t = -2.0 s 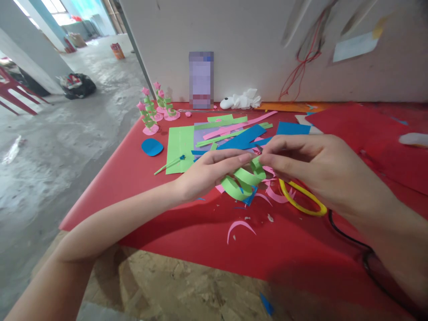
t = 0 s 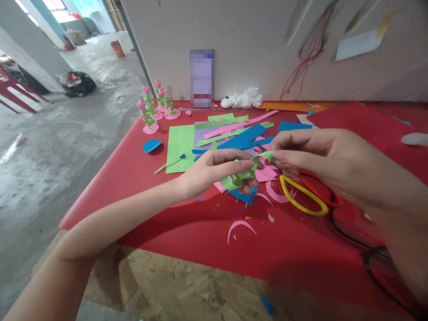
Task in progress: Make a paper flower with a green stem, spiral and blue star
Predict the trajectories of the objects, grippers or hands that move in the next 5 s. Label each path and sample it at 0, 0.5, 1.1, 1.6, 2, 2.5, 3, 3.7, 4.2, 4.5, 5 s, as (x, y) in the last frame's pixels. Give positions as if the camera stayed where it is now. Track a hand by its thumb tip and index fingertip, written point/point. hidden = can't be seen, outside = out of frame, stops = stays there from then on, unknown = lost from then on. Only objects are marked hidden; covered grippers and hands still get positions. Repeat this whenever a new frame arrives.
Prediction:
green paper spiral: (246, 173) (260, 164) (295, 160) (338, 165) (267, 178) (259, 186) (249, 190) (244, 191) (262, 162) (269, 148) (260, 142)
left hand: (257, 162)/(260, 172) (258, 166)/(259, 162) (256, 179)/(256, 173) (253, 162)/(259, 160) (254, 163)/(259, 159) (259, 176)/(253, 166) (261, 177)/(244, 172) (258, 176)/(265, 168) (262, 185)/(243, 198) (276, 259)/(256, 248) (265, 251)/(274, 243)
right hand: (266, 153)/(268, 158) (287, 146)/(293, 153) (342, 135)/(342, 139) (337, 129)/(339, 138) (280, 159)/(281, 162) (264, 159)/(257, 160) (252, 176)/(253, 178) (250, 175)/(251, 178) (265, 150)/(264, 152) (278, 137)/(275, 137) (277, 126)/(277, 127)

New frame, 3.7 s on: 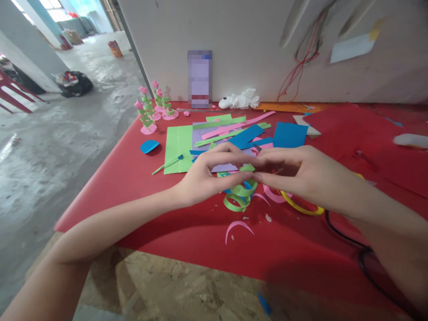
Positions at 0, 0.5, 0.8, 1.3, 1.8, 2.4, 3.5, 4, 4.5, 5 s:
green paper spiral: (240, 192) (258, 162) (265, 149) (258, 142) (247, 148) stops
green stem with blue star: (168, 164) (168, 164) (168, 164) (168, 164) (168, 164) (166, 162) (245, 197) (246, 202) (244, 200) (218, 187)
left hand: (255, 177)/(262, 169) (258, 185)/(240, 199) (272, 258)/(253, 248) (262, 251)/(271, 243) (175, 161)/(171, 157) (173, 161)/(172, 163) (231, 191)/(233, 189) (236, 196)/(236, 191) (231, 190)/(230, 194) (234, 188)/(233, 187)
right hand: (247, 175)/(247, 179) (262, 151)/(261, 153) (274, 138)/(272, 138) (273, 127)/(274, 128) (269, 128)/(268, 131) (270, 127)/(270, 132) (259, 198)/(259, 189) unknown

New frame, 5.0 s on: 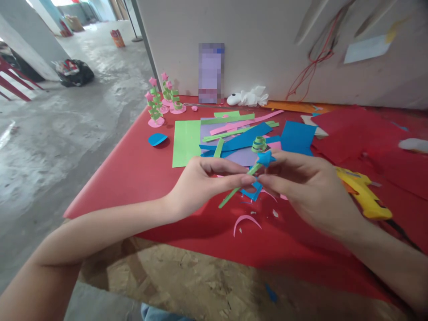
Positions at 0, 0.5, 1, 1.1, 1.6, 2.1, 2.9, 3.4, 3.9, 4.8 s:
green paper spiral: (259, 144) (259, 144) (259, 144) (259, 144) (259, 144) (259, 144) (252, 149) (250, 147) hidden (244, 180)
green stem with blue star: (247, 177) (248, 178) (269, 147) (276, 139) (278, 141) (265, 148) (262, 150) (265, 145) (267, 163) (290, 146)
left hand: (252, 181)/(253, 180) (248, 167)/(248, 177) (219, 148)/(214, 159) (217, 148)/(213, 158) (217, 156)/(212, 166) (232, 152)/(218, 171) (253, 187)/(228, 203) (262, 209)/(228, 201) (241, 167)/(250, 150) (248, 178)/(240, 178)
right hand: (255, 176)/(256, 174) (248, 171)/(247, 169) (265, 141)/(270, 141) (272, 134)/(272, 133) (272, 129)/(268, 132) (262, 139)/(261, 141) (260, 139)/(260, 142) (262, 141)/(263, 138) (263, 160)/(259, 155) (286, 144)/(282, 148)

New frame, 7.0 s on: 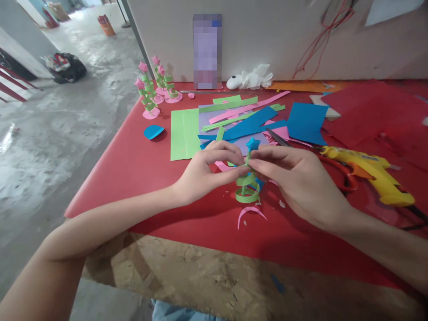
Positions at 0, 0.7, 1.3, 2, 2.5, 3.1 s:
green paper spiral: (247, 185) (235, 181) (237, 182) (239, 184) (236, 189) (235, 189)
green stem with blue star: (249, 160) (236, 164) (237, 164) (237, 168) stops
yellow hot glue gun: (369, 170) (369, 170) (367, 170) outside (306, 168) (299, 168)
left hand: (250, 170)/(244, 173) (239, 172)/(235, 174) (239, 173)/(231, 176) (240, 174)/(234, 177) (241, 177)/(231, 183) (241, 176)/(229, 182)
right hand: (245, 162)/(243, 160) (235, 162)/(236, 165) (358, 168)/(394, 174) (405, 155)/(397, 160) (287, 189)/(305, 185) (276, 185)/(304, 191)

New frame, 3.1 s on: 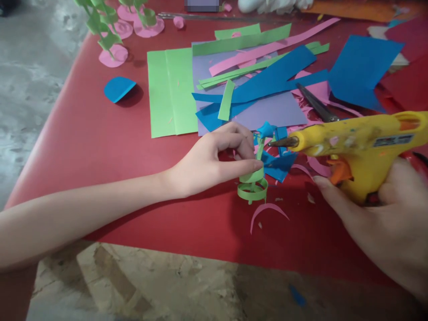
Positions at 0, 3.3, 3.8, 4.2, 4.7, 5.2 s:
green paper spiral: (252, 185) (257, 181) (279, 183) (316, 202) (304, 196) (281, 226)
green stem with blue star: (260, 153) (258, 153) (278, 150) (316, 152) hidden hidden
yellow hot glue gun: (364, 150) hidden outside stops
left hand: (262, 163)/(245, 174) (261, 162)/(248, 173) (281, 165)/(265, 174) unknown

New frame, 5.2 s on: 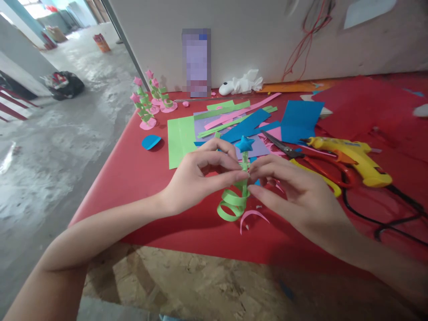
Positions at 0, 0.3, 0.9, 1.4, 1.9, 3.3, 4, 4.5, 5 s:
green stem with blue star: (245, 166) (249, 168) (255, 168) (261, 168) (258, 171) (250, 179) (248, 181) stops
left hand: (253, 177)/(245, 184) (268, 182)/(245, 186) (257, 183)/(241, 178) (253, 189)/(245, 182) (248, 183)/(243, 180) (254, 186)/(232, 171) (253, 182)/(235, 171) (250, 181)/(237, 169) (246, 181)/(239, 166)
right hand: (246, 184)/(248, 187) (238, 197)/(238, 196) (240, 195)/(240, 208) (245, 192)/(248, 204) (244, 197)/(246, 206) (241, 202)/(247, 212) (244, 203)/(250, 215) (243, 203)/(250, 211) (246, 200)/(252, 210)

